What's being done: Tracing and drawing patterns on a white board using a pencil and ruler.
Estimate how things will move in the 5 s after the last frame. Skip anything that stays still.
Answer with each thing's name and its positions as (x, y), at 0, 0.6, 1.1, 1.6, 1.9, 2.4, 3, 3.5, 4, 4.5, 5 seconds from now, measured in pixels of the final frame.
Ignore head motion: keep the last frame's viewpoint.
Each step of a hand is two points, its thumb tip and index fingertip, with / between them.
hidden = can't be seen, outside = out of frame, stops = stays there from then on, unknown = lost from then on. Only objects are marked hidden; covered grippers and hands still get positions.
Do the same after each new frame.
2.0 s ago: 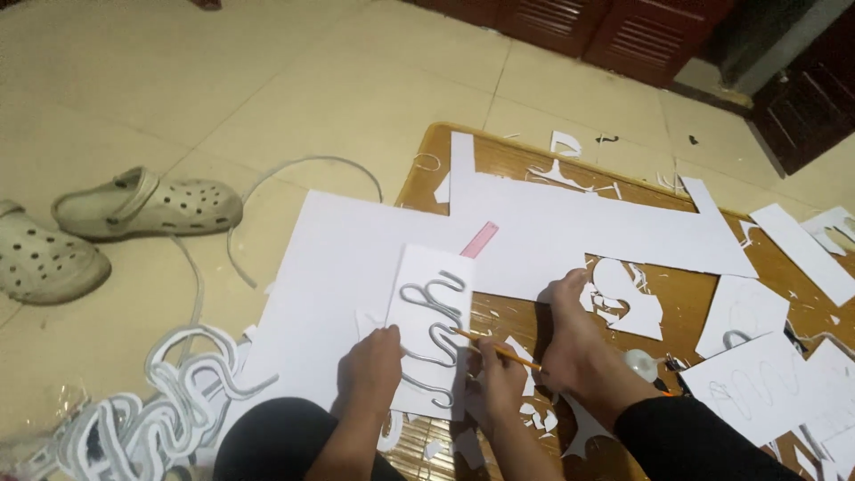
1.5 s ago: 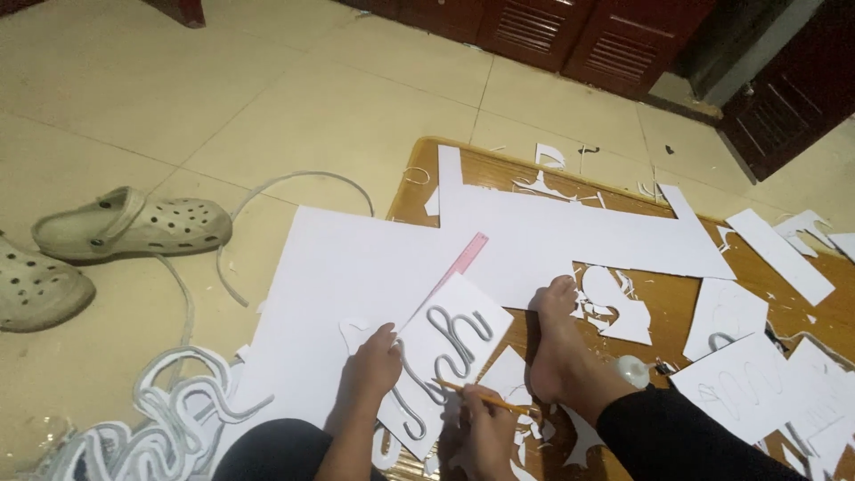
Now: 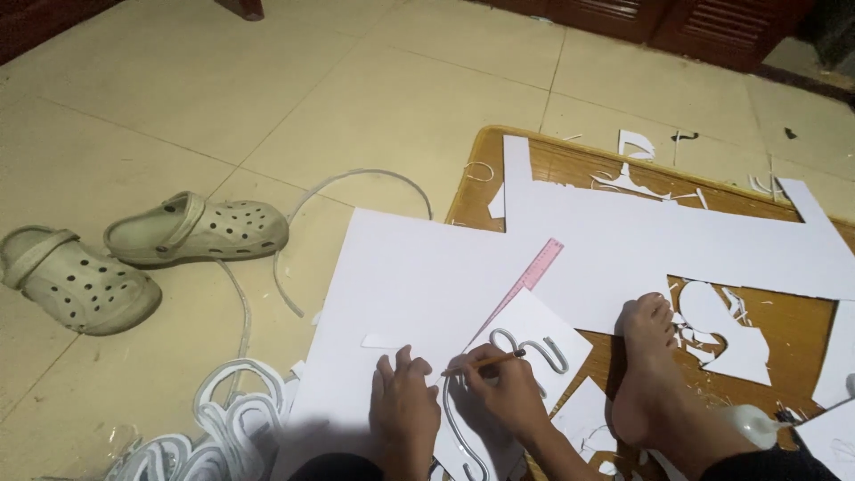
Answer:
small white board with grey cursive tube lettering: (505, 385) (507, 380) (490, 373) (486, 376) (486, 371) (486, 372) (486, 371) (487, 370) (487, 369) (488, 373) (500, 379)
yellow pencil: (484, 362) (526, 386) (531, 332) (513, 392) (495, 391) (487, 387) (485, 381) (492, 379) (492, 379) (538, 415) (564, 402)
left hand: (427, 394)/(426, 377) (435, 391)/(433, 391) (434, 421)/(440, 411) (452, 381)/(436, 322) (453, 379)/(436, 318) (453, 380)/(437, 318) (451, 378)/(437, 317) (453, 378)/(437, 316) (452, 376)/(437, 316) (455, 379)/(434, 323) (462, 387)/(435, 349)
right hand: (466, 373)/(462, 371) (537, 371)/(534, 362) (511, 316)/(496, 315) (484, 406)/(483, 402) (474, 405)/(473, 397) (470, 406)/(470, 400) (468, 398)/(470, 394) (471, 397)/(471, 391) (471, 399)/(473, 391) (510, 407)/(513, 408) (540, 398)/(540, 397)

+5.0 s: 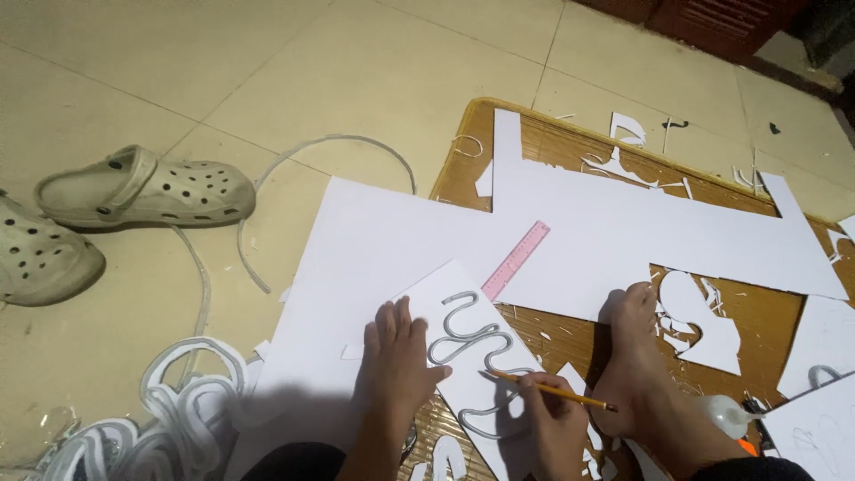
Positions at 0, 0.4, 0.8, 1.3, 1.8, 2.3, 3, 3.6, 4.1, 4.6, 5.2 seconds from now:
yellow pencil: (548, 389) (523, 424) (506, 416) (503, 414) (516, 412) (513, 414) (532, 423) (534, 418) (533, 425) (533, 431) (544, 430)
left hand: (445, 370)/(418, 330) (445, 380)/(433, 306) stops
right hand: (524, 385)/(523, 383) (496, 425)/(501, 421) (480, 420)/(482, 426) (482, 420)/(483, 421) (493, 414)/(498, 411) (486, 417)/(490, 415) (502, 422)/(508, 419) (507, 418)/(512, 418) (509, 423)/(514, 419) (504, 423)/(508, 424) (516, 420)/(522, 421)

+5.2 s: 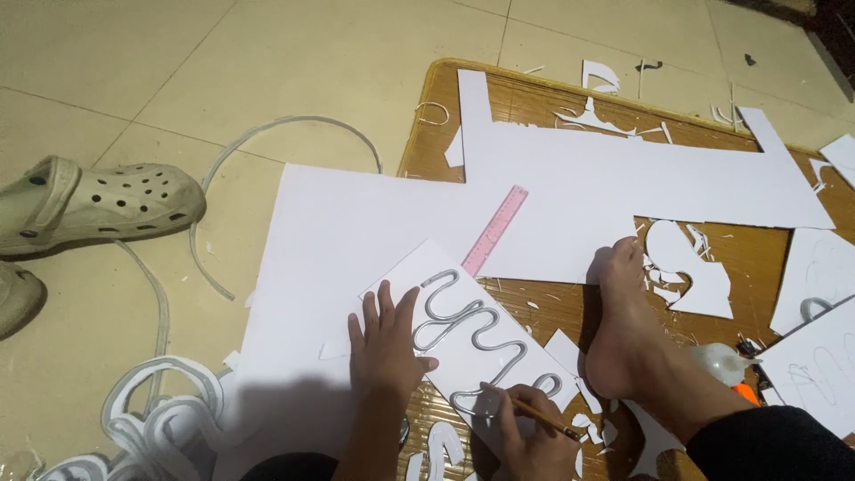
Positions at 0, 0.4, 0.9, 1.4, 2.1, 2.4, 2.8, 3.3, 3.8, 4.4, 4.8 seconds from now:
yellow pencil: (530, 410) (531, 409) (537, 398) (542, 392) (528, 406) (501, 411) (501, 407) (505, 406) (493, 414) (503, 407) (498, 409)
right hand: (502, 403)/(508, 403) (501, 403)/(507, 400) (511, 395)/(517, 394) (514, 389)/(520, 388) (503, 401)/(510, 397) (469, 401)/(478, 404) (470, 402)/(479, 400) (478, 402)/(487, 397) (464, 410)/(471, 407) (473, 403)/(484, 398) (465, 401)/(476, 403)

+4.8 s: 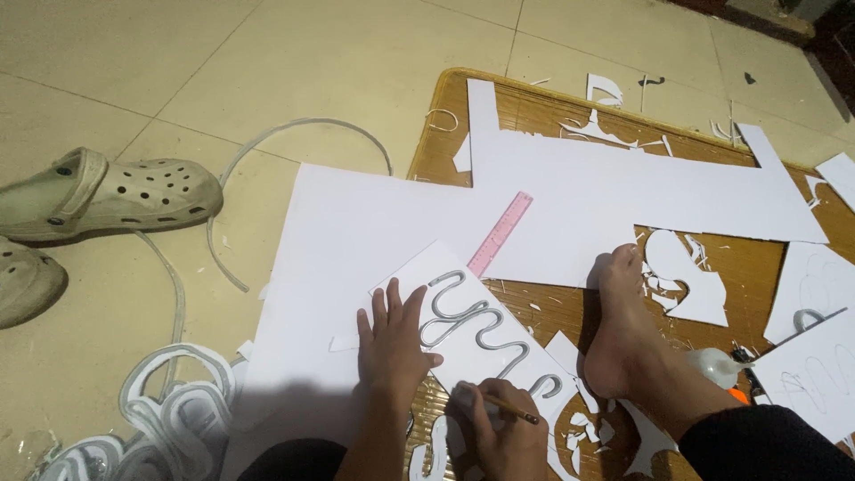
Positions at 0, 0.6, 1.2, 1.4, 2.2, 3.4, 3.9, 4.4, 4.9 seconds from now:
yellow pencil: (500, 404) (491, 401) (501, 399) (492, 400) (536, 401) (552, 380) (551, 373) (559, 371) (570, 366)
right hand: (468, 395)/(478, 397) (465, 400)/(471, 400) (472, 400)/(476, 394) (463, 402)/(469, 398) (513, 399)/(518, 399) (524, 382)/(528, 381) (526, 379)/(529, 377) (532, 373)/(534, 373) (542, 368)/(545, 366)

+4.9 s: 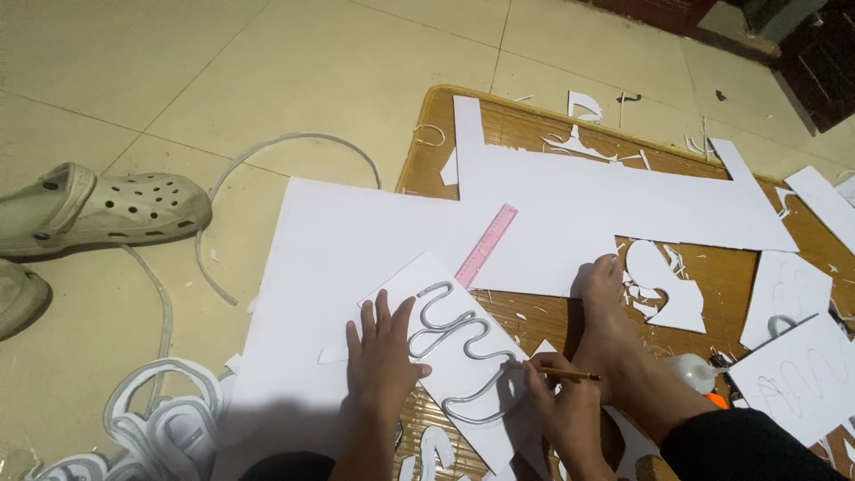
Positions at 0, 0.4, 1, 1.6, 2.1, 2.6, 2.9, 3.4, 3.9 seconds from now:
small white board with grey cursive tube lettering: (460, 349) (460, 349) (462, 349) (459, 356) (461, 372) (453, 383) stops
yellow pencil: (556, 371) (557, 367) (561, 363) (604, 326) (512, 434) (495, 450) (519, 442) (503, 451) (499, 453)
left hand: (423, 370)/(405, 300) (423, 370)/(406, 299) (424, 371)/(407, 300) (417, 367)/(420, 300) (421, 348)/(419, 285) (442, 325)/(430, 295) (435, 381)/(428, 303) stops
right hand: (529, 374)/(532, 372) (532, 371)/(533, 371) (537, 367)/(536, 370) (574, 317)/(559, 317) (507, 418)/(506, 413) (492, 433)/(477, 429) (498, 435)/(485, 430) (474, 439)/(476, 438) (474, 445)/(475, 440)

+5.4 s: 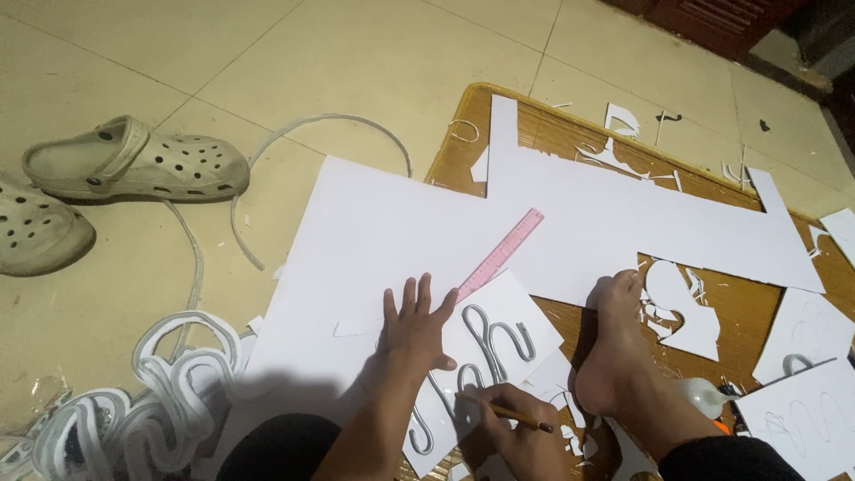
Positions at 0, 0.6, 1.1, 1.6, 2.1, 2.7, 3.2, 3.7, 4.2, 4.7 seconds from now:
yellow pencil: (508, 413) (507, 399) (506, 386) (505, 382) (508, 377) (508, 381) (507, 387) (517, 380) (515, 386) (545, 390)
left hand: (449, 367)/(451, 291) (446, 361)/(450, 291) (445, 355)/(450, 291) (445, 354)/(449, 292) (445, 353)/(450, 290) (446, 354)/(451, 290) (446, 354)/(450, 291) (445, 355)/(450, 291) (446, 353)/(450, 290) (451, 348)/(453, 291)
right hand: (478, 411)/(479, 406) (478, 399)/(478, 396) (476, 379)/(479, 380) (474, 376)/(479, 376) (476, 366)/(481, 370) (479, 377)/(479, 379) (481, 388)/(479, 386) (494, 375)/(494, 376) (492, 376)/(493, 377) (531, 373)/(526, 371)

